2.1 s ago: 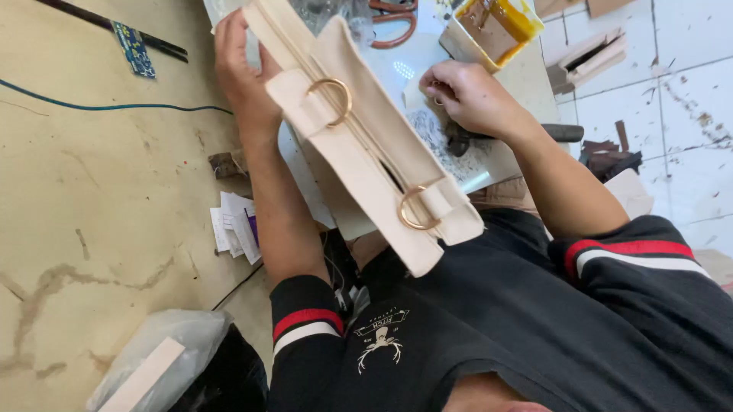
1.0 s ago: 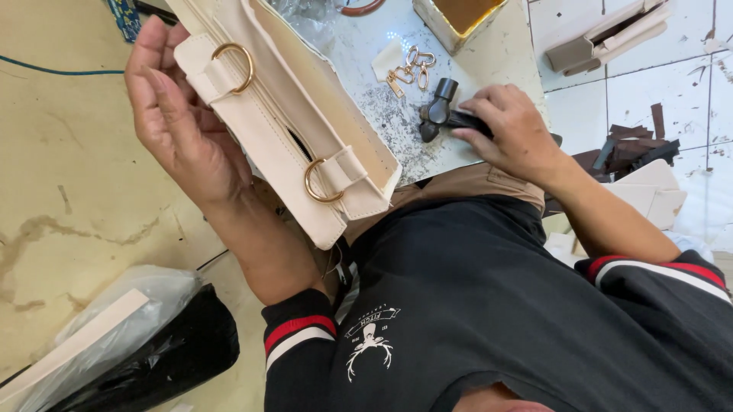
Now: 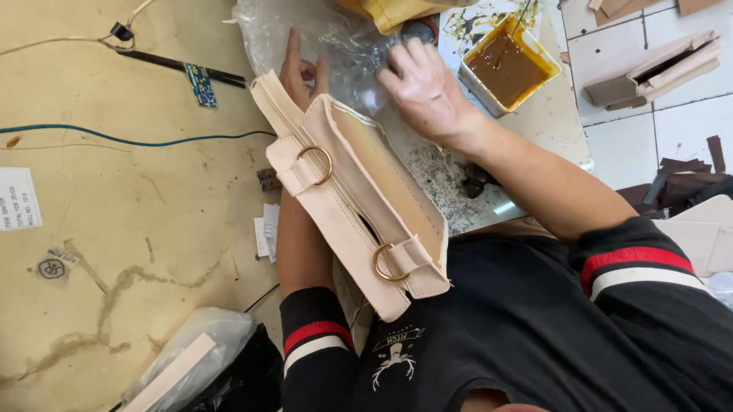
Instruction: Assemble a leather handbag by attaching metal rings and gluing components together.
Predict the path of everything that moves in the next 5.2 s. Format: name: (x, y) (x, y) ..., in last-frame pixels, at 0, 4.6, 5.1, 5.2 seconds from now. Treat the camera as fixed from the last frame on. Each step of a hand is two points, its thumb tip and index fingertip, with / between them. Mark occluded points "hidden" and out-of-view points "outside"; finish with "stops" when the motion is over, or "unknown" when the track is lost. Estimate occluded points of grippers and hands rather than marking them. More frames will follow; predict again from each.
clear plastic bag: (326, 51) (349, 50) (386, 17) (409, 32)
left hand: (320, 56)/(292, 30) (362, 97)/(357, 109) (325, 58)/(322, 63) (320, 54)/(314, 50)

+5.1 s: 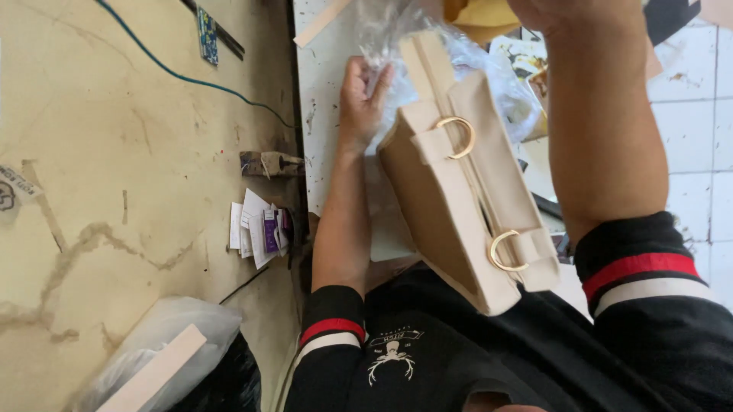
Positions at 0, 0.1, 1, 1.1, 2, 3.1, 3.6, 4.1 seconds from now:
cream leather handbag with gold rings: (470, 189) (470, 189) (420, 191) (409, 212) (473, 223) (375, 210) (375, 210) (403, 200)
clear plastic bag: (458, 51) (463, 70) (447, 99) (447, 99) (447, 99) (450, 96) (424, 97) (492, 148)
left hand: (388, 69)/(379, 74) (378, 65)/(367, 60) (372, 149)/(366, 129) (367, 135)/(363, 114) (338, 143)/(392, 125) (383, 51)/(374, 49) (340, 56)/(335, 38) (311, 46)/(354, 61)

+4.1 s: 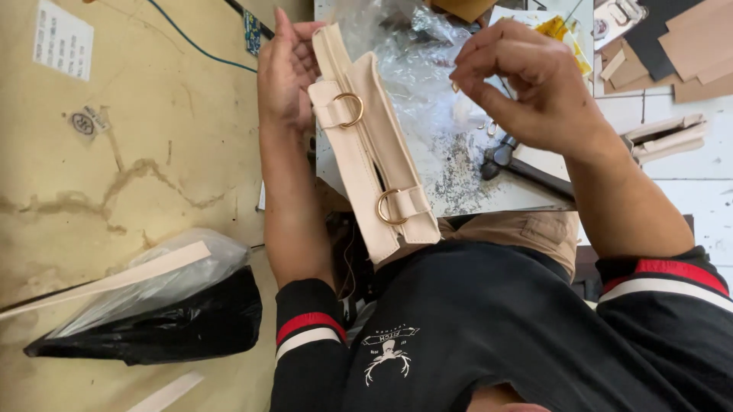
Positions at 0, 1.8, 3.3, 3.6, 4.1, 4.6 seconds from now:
gold zipper slider: (455, 86) hidden (339, 30) (333, 25) (334, 27) (318, 40)
left hand: (277, 15)/(325, 30) (305, 40)/(310, 45) (306, 34)/(313, 28) (311, 33)/(317, 23) (316, 37)/(316, 20) (306, 30)/(316, 31)
right hand: (459, 81)/(456, 81) (328, 14)/(355, 24) (324, 8)/outside (319, 5)/(332, 14) (321, 10)/(326, 6) (328, 3)/(335, 3)

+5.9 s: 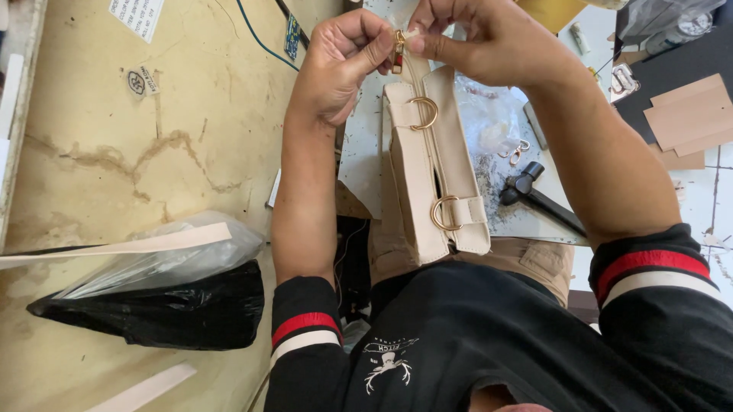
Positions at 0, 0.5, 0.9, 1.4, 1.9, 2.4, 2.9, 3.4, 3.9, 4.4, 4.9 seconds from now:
gold zipper slider: (399, 51) (404, 42) (402, 48) (404, 57) (403, 52) (403, 27) (411, 32) stops
left hand: (395, 34)/(390, 50) (394, 26)/(396, 37) (393, 31)/(399, 36) (396, 36)/(396, 45) (393, 26)/(398, 40) (392, 23)/(399, 40) (396, 25)/(402, 41) (398, 25)/(406, 41) (405, 42)/(421, 37) (420, 49)/(424, 47) (427, 42)/(432, 32)
right hand: (410, 44)/(411, 46) (413, 45)/(400, 16) (413, 45)/(397, 21) (410, 46)/(394, 35) (431, 57)/(391, 39) (422, 22)/(401, 28) (419, 31)/(408, 35) (418, 31)/(414, 37) (431, 26)/(422, 37) (425, 24)/(421, 37) (431, 28)/(418, 32)

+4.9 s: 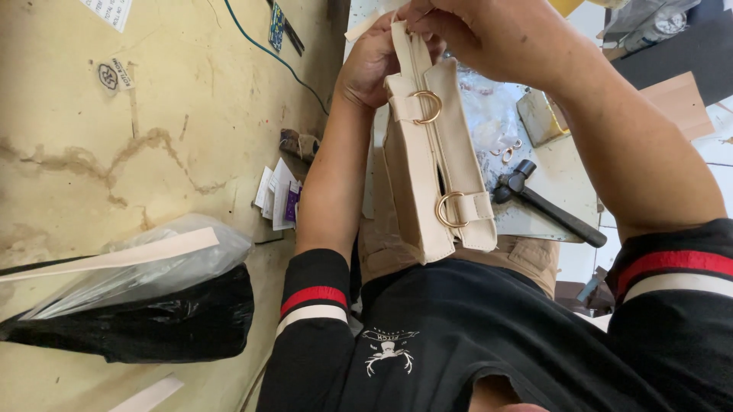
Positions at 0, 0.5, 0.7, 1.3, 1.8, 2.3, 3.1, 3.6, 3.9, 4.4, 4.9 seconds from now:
gold zipper slider: (410, 26) (412, 21) (413, 19) (420, 26) (414, 27) (416, 14) (405, 41) (401, 43) stops
left hand: (422, 33)/(427, 23) (434, 34)/(421, 34) (389, 6)/(414, 20) (397, 15)/(396, 46) (389, 5)/(387, 45) (400, 8)/(396, 45) (399, 10)/(393, 46) (392, 11)/(392, 46) (396, 10)/(398, 42) (393, 11)/(390, 38) (398, 4)/(393, 37)
right hand: (428, 18)/(415, 22) (440, 14)/(426, 33) (419, 9)/(422, 20) (428, 24)/(420, 32) (416, 23)/(415, 15) (411, 51)/(438, 14) (425, 64)/(424, 48) (421, 65)/(418, 52) (418, 68)/(419, 51) (407, 50)/(413, 42) (407, 48)/(414, 40)

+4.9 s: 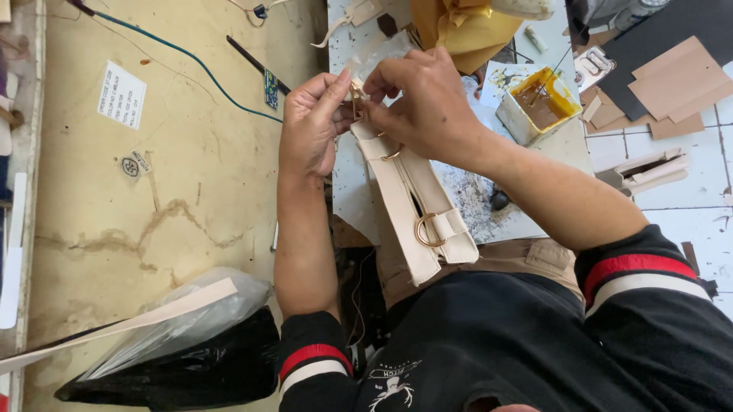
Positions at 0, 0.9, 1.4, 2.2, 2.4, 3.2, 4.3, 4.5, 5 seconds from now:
gold zipper slider: (356, 101) (359, 105) (362, 107) (364, 113) (358, 115) (352, 109) (347, 105) (346, 115) hidden
left hand: (348, 73)/(352, 98) (352, 86)/(360, 99) (358, 83)/(361, 103) (355, 109)/(363, 112) (348, 101)/(357, 107) (343, 89)/(351, 107) (343, 84)/(342, 107) (325, 72)/(314, 106) (345, 92)/(346, 110)
right hand: (366, 104)/(371, 96) (364, 103)/(380, 101) (378, 99)/(382, 105) (367, 111)/(382, 106) (359, 109)/(359, 99) (359, 98)/(362, 92) (359, 114)/(353, 109) (352, 128)/(351, 123) (358, 114)/(351, 109)

